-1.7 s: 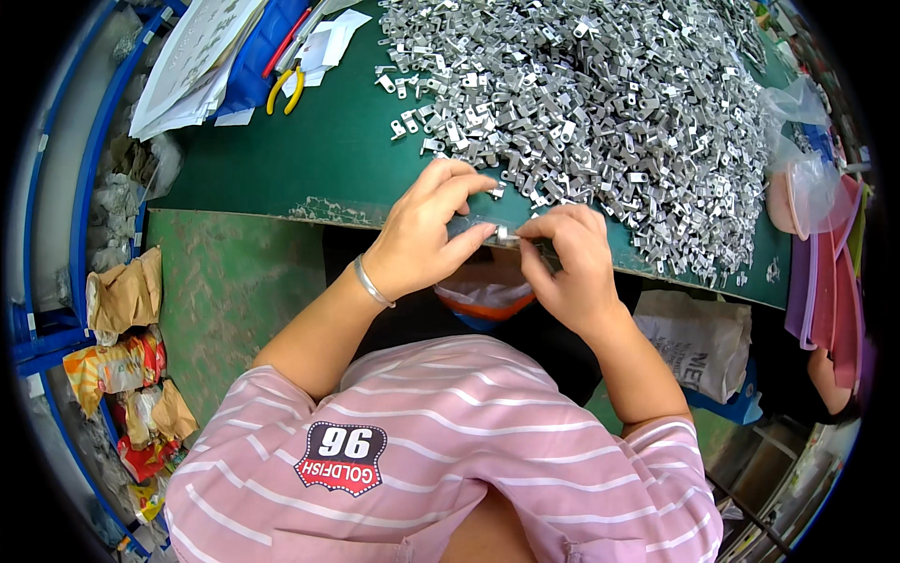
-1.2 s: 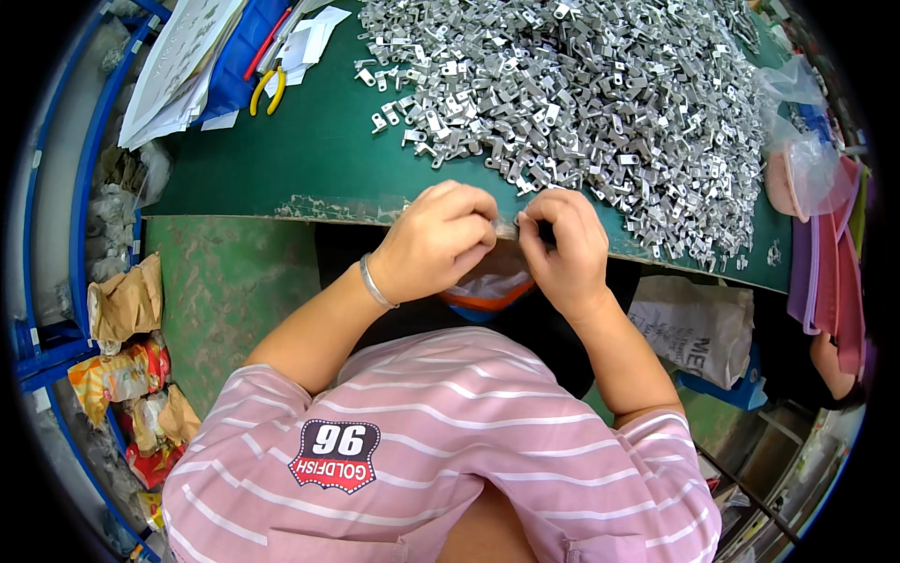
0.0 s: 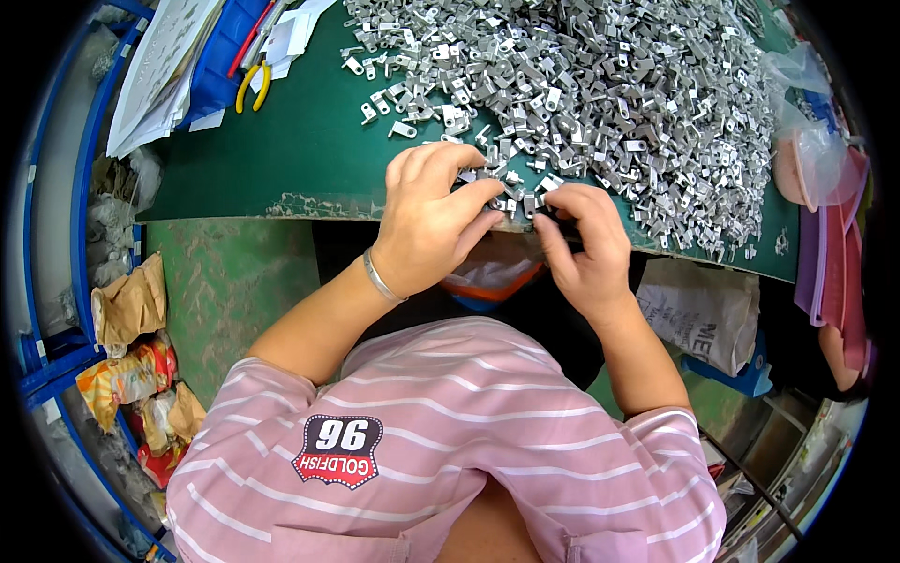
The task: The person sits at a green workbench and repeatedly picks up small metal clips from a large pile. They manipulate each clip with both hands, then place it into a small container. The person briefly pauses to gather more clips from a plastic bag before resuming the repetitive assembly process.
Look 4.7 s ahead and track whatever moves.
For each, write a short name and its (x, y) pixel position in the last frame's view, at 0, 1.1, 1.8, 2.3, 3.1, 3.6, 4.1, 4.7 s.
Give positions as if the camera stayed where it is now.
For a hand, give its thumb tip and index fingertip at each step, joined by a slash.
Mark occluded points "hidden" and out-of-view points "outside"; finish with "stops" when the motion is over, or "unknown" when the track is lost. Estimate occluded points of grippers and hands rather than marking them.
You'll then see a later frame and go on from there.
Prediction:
left hand: (487, 216)/(494, 191) (502, 236)/(503, 218) (507, 226)/(516, 208) (498, 239)/(509, 222) (495, 247)/(501, 230) (499, 214)/(507, 195) (485, 223)/(497, 208) (498, 196)/(516, 174)
right hand: (539, 221)/(550, 198) (529, 231)/(534, 218) (541, 225)/(537, 212) (536, 235)/(536, 222) (527, 247)/(525, 234) (522, 250)/(522, 234) (523, 222)/(522, 206) (538, 205)/(534, 194)

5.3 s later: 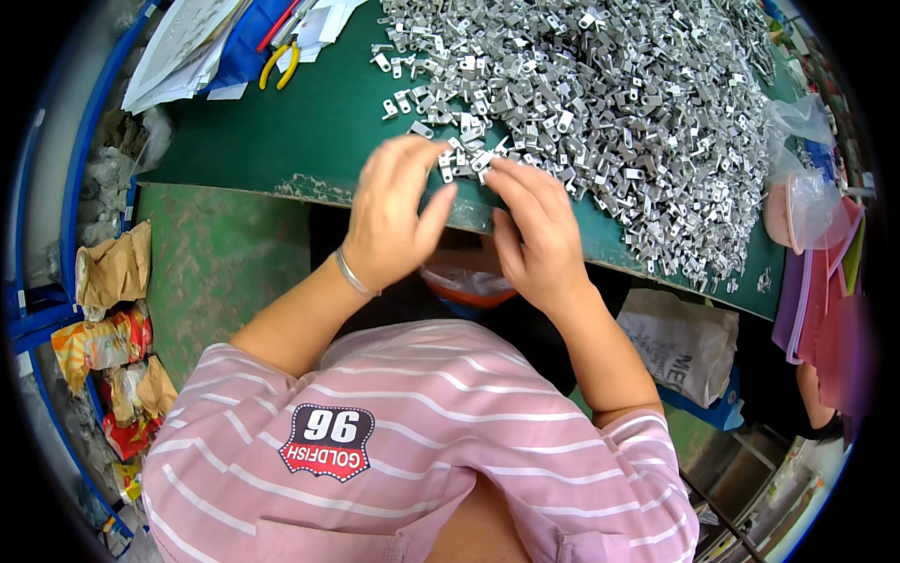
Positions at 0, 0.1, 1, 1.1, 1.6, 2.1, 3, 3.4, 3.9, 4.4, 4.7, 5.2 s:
small silver metal clip: hidden hidden (522, 210) (523, 211) (523, 211) (505, 205) (502, 227) (492, 246) hidden hidden hidden hidden
small silver metal clip: hidden hidden hidden hidden hidden hidden hidden hidden hidden (460, 184) (460, 183) (473, 242)
left hand: (450, 196)/(451, 170) (441, 174)/(442, 148) (469, 209)/(464, 188) (470, 205)/(466, 187) (484, 212)/(485, 190) (481, 206)/(486, 191) (477, 226)/(482, 201) (469, 269)/(477, 252) (425, 143)/(435, 115) (436, 184)/(445, 168) (455, 186)/(456, 175) (462, 228)/(470, 225)
right hand: (502, 217)/(489, 185) (491, 201)/(476, 164) (528, 205)/(531, 195) (536, 209)/(539, 204) (530, 223)/(535, 207) (505, 214)/(511, 197) (510, 227)/(508, 210) (505, 272)/(496, 254) (463, 186)/(441, 147) (561, 216)/(565, 193) (525, 216)/(521, 201) (532, 257)/(528, 253)

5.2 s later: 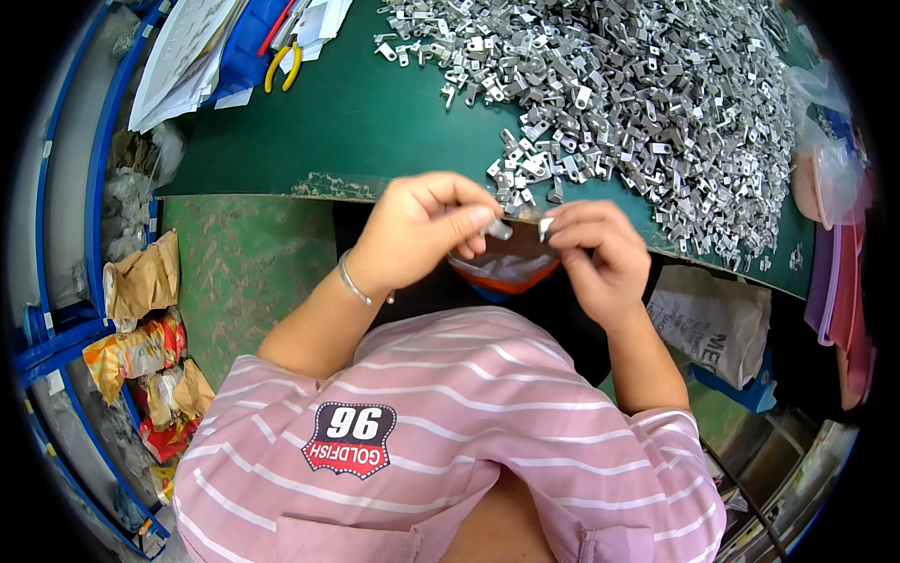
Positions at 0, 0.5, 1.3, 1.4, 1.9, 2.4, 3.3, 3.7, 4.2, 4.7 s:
small silver metal clip: hidden hidden hidden (499, 189) (501, 210) hidden hidden hidden hidden hidden
left hand: (485, 214)/(493, 211) (497, 207)/(499, 194) (493, 215)/(502, 194) (495, 200)/(500, 182) (488, 202)/(499, 195) (486, 182)/(494, 168) (487, 211)/(499, 212) (502, 158)/(510, 148) (489, 153)/(502, 141) (512, 214)/(515, 208)
right hand: (560, 240)/(555, 237) (551, 216)/(555, 205) (529, 215)/(530, 204) (523, 202)/(521, 188) (537, 219)/(536, 207) (542, 206)/(540, 196) (535, 244)/(530, 230) (541, 214)/(539, 203) (534, 176)/(533, 163) (535, 230)/(535, 200)

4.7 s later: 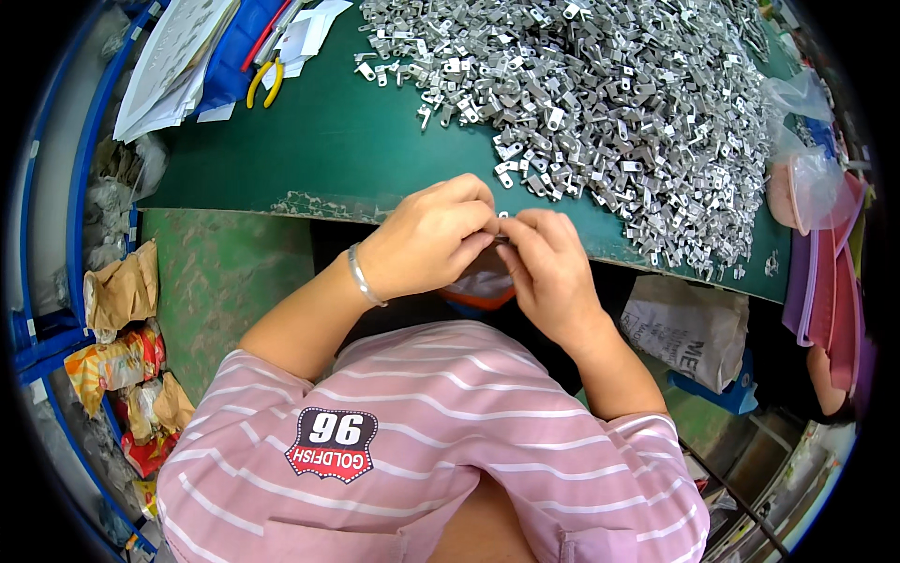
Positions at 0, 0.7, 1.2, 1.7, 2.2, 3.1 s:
small silver metal clip: hidden (486, 209) (468, 233) (491, 230) hidden hidden
left hand: (484, 232)/(487, 226) (484, 216)/(490, 199) (468, 221)/(477, 212) (475, 223)/(483, 212) (466, 220)/(481, 214) (484, 238)/(478, 211)
right hand: (507, 248)/(507, 219) (529, 223)/(525, 190) (525, 227)/(530, 214) (508, 252)/(511, 237) (509, 254)/(506, 238) (502, 230)/(505, 214)

